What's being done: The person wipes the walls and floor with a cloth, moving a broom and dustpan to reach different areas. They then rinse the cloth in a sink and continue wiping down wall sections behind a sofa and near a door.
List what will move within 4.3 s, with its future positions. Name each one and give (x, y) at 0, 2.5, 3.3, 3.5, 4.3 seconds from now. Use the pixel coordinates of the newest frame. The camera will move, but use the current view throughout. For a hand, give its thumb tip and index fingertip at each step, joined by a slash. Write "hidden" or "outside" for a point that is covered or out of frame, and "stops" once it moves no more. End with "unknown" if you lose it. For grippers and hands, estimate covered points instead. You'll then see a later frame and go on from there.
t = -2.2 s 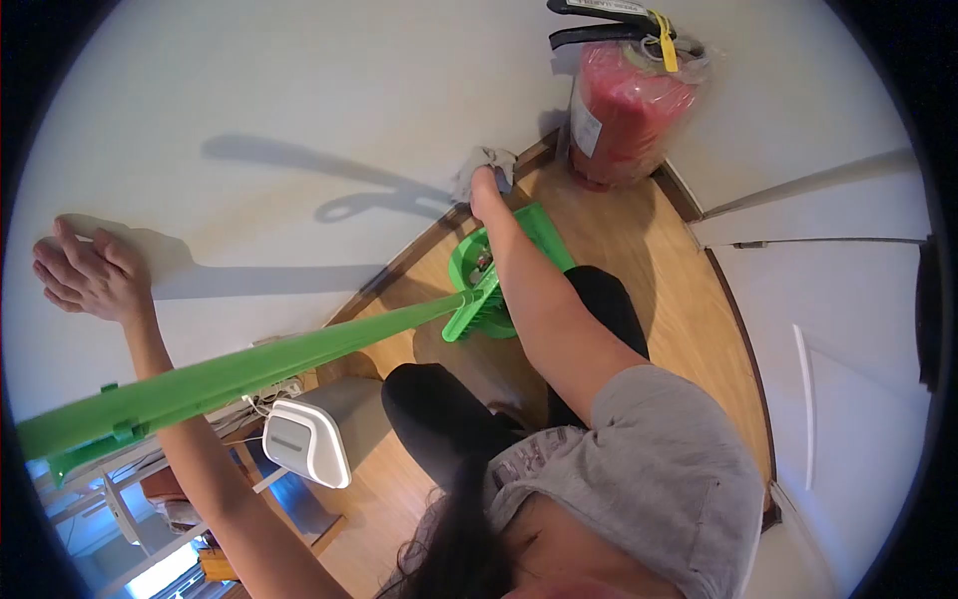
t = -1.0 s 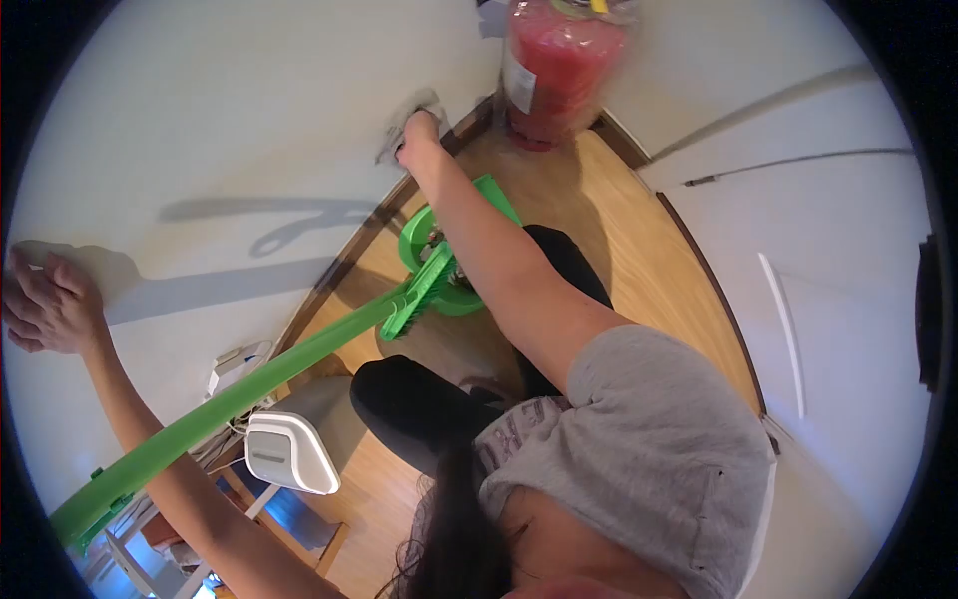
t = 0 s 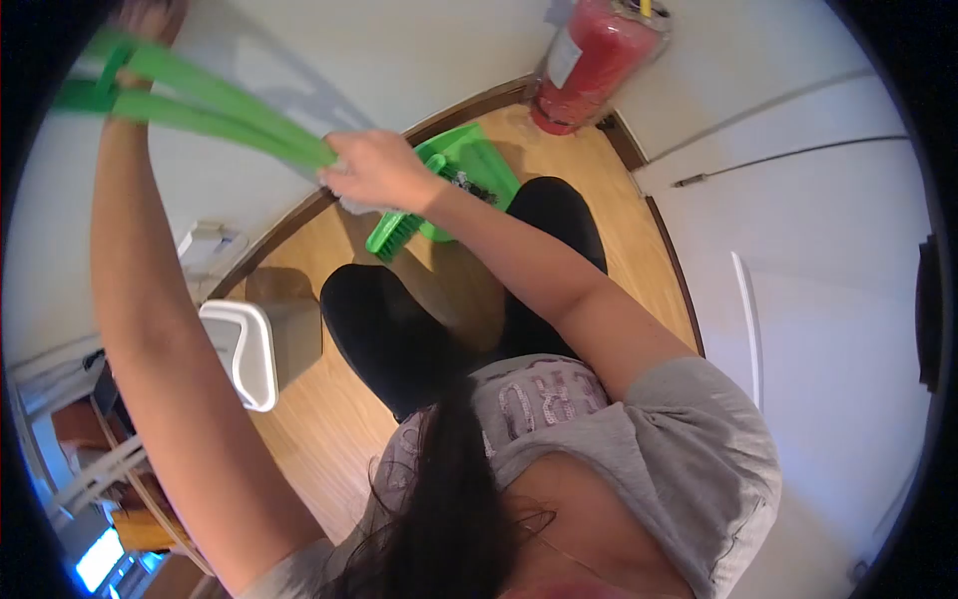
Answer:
grey cleaning cloth: (353, 198) (448, 224) (515, 185) (547, 192) (581, 293)
green broom and dustpan set: (419, 207) (330, 355) (343, 365) stops
right hand: (323, 180)/(336, 161) (436, 236)/(433, 205) (501, 195)/(513, 164) (539, 201)/(548, 176) (585, 329)/(584, 300)

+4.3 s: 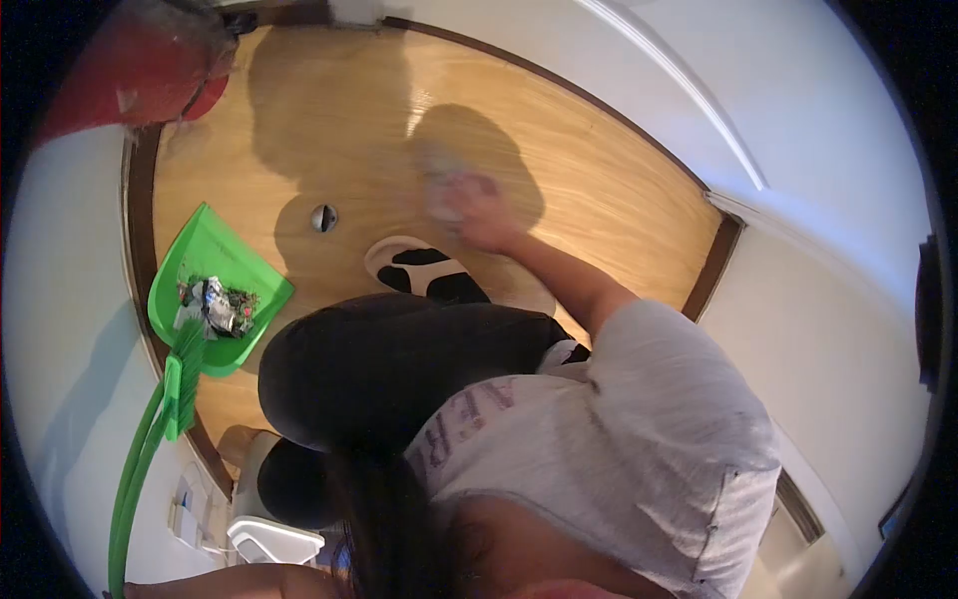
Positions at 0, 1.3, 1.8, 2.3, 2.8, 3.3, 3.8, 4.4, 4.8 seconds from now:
grey cleaning cloth: (445, 186) (275, 258) (284, 280) (291, 280) (271, 206) (244, 272) (227, 329) (208, 325) (315, 372)
green broom and dustpan set: (195, 329) (180, 365) (177, 325) (172, 284) (158, 279) stops
right hand: (453, 228)/(448, 194) (278, 242)/(267, 241) (293, 270)/(280, 283) (301, 276)/(286, 287) (292, 217)/(262, 207) (361, 226)/(334, 236) (244, 331)/(235, 339) (241, 331)/(225, 333) (333, 398)/(315, 395)

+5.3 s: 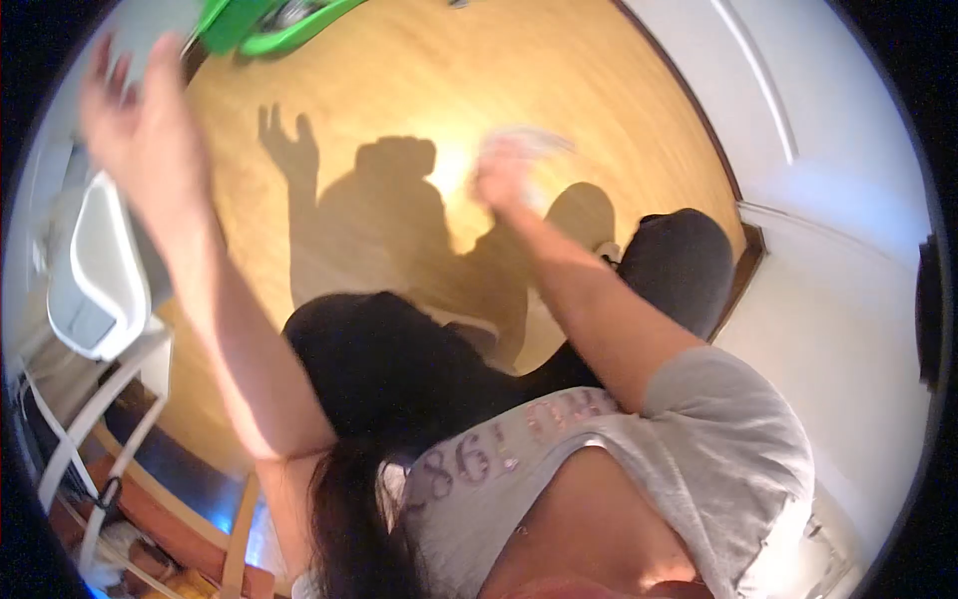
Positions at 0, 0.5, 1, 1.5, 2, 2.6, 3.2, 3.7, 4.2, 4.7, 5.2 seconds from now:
grey cleaning cloth: (519, 156) (577, 94) (559, 183) (714, 246) (642, 210) (654, 325) (717, 298) (687, 193) (705, 156) (653, 122) (708, 231)
right hand: (477, 167)/(490, 145) (574, 114)/(565, 96) (570, 206)/(569, 183) (702, 242)/(712, 241) (633, 230)/(641, 210) (647, 324)/(662, 324) (709, 284)/(717, 287) (683, 208)/(690, 197) (697, 135)/(698, 140) (644, 138)/(647, 123) (700, 210)/(713, 217)

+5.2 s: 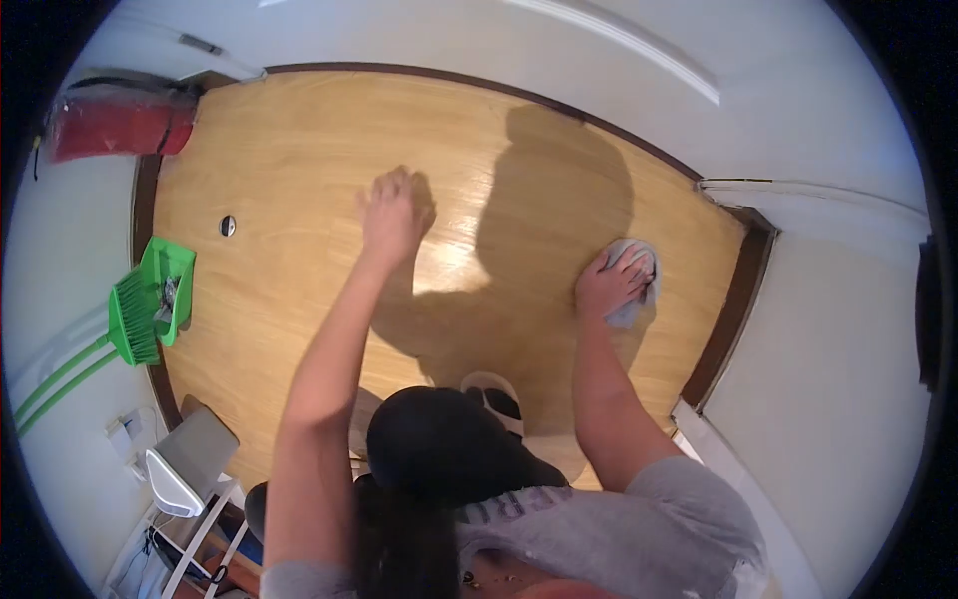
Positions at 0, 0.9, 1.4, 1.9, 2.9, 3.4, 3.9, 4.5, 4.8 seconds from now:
grey cleaning cloth: (632, 279) (635, 273) (630, 265) (471, 235) hidden hidden hidden hidden hidden
left hand: (428, 215)/(406, 179) (259, 217)/(257, 223) (127, 308)/(129, 307) (130, 335)/(127, 336) unknown
right hand: (608, 253)/(639, 248) (607, 251)/(640, 246) (579, 247)/(605, 236) (457, 225)/(458, 219) unknown

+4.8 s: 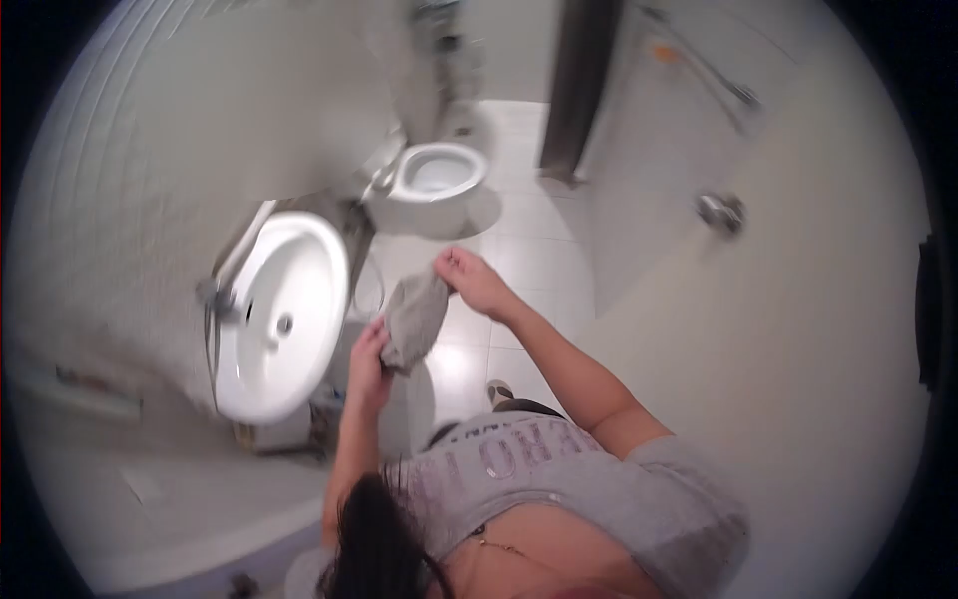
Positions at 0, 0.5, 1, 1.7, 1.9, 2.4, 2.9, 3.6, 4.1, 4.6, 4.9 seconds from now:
grey cleaning cloth: (415, 317) (285, 327) (261, 309) (268, 310) (268, 313) (274, 314) (277, 312) (274, 314) (267, 326) (269, 333) (273, 314)
left hand: (384, 333)/(391, 315) (269, 328)/(274, 325) (252, 305)/(247, 307) (242, 307)/(245, 307) (259, 334)/(263, 329) (254, 328)/(254, 319) (255, 320)/(261, 310) (251, 332)/(255, 315) (254, 338)/(255, 329) (264, 327)/(266, 318) (249, 319)/(262, 322)
right hand: (434, 265)/(434, 273) (248, 278)/(239, 275) (220, 289)/(196, 293) (255, 299)/(257, 308) (246, 310)/(250, 313) (249, 323)/(256, 324) (251, 323)/(260, 324) (270, 315)/(275, 314) (270, 312)/(266, 319) (251, 325)/(255, 325) (271, 309)/(272, 316)

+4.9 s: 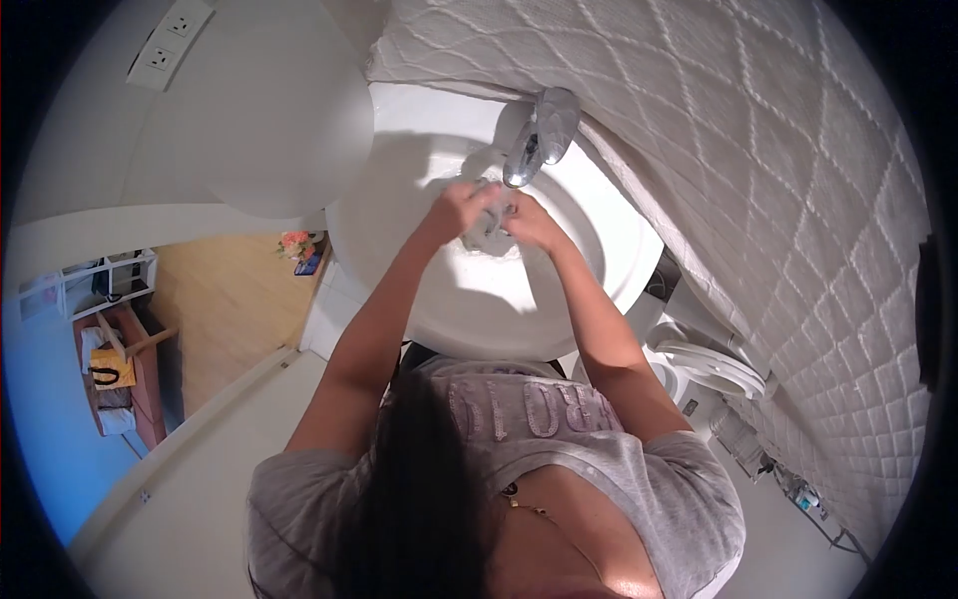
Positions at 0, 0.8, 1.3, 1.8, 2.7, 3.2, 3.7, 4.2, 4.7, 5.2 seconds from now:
grey cleaning cloth: (488, 222) (486, 221) (485, 221) (503, 211) (491, 213) (473, 206) (483, 218) (458, 229) (483, 215) (492, 217)
left hand: (485, 186)/(485, 197) (473, 209)/(490, 211) (482, 195)/(494, 193) (511, 194)/(511, 194) (494, 212)/(490, 195) (468, 196)/(485, 195) (483, 226)/(480, 206) (467, 204)/(484, 201) (472, 214)/(487, 209) (480, 188)/(495, 190)
right hand: (502, 217)/(497, 208) (460, 217)/(465, 217) (475, 210)/(483, 215) (514, 191)/(501, 195) (485, 199)/(496, 193) (464, 213)/(474, 219) (476, 210)/(486, 213) (452, 218)/(461, 218) (470, 216)/(475, 210) (494, 199)/(499, 196)

